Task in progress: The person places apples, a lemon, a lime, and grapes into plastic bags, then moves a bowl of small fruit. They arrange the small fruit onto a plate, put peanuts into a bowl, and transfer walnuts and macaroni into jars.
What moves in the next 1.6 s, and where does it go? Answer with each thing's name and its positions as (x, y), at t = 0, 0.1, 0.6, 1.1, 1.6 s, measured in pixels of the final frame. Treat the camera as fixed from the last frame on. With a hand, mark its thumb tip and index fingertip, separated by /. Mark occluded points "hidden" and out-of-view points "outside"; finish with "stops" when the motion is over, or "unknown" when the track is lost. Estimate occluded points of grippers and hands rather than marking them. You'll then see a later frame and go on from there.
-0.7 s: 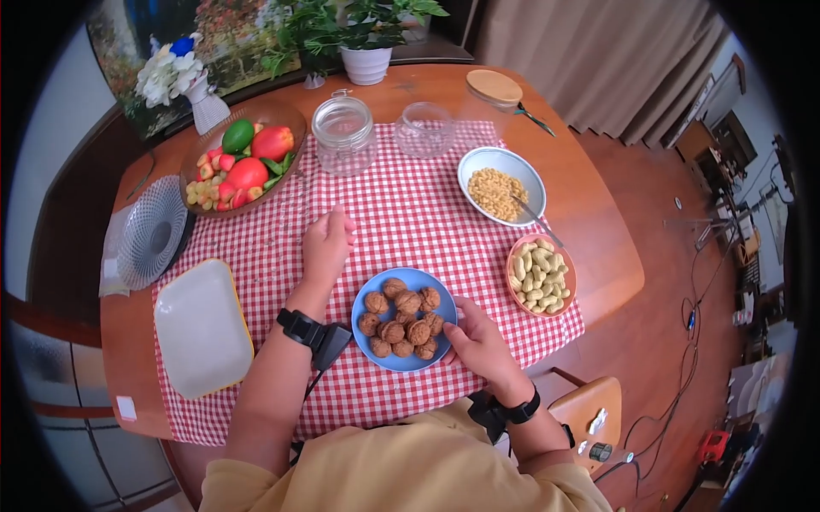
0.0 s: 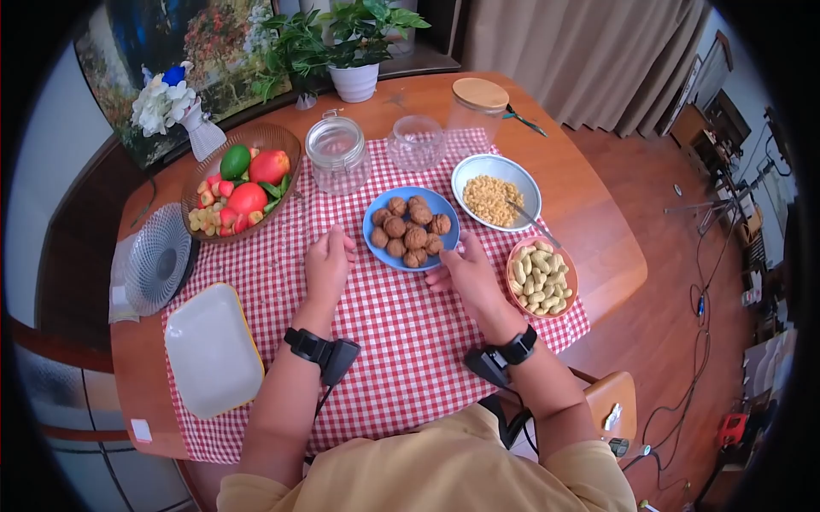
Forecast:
pink plate of peanuts: (541, 278) (541, 278) (541, 278) (542, 277) (497, 274)
right hand: (443, 249)/(448, 235) (439, 239)/(445, 227) (470, 264)/(459, 267) (545, 311)/(522, 317) (506, 314)/(490, 325)

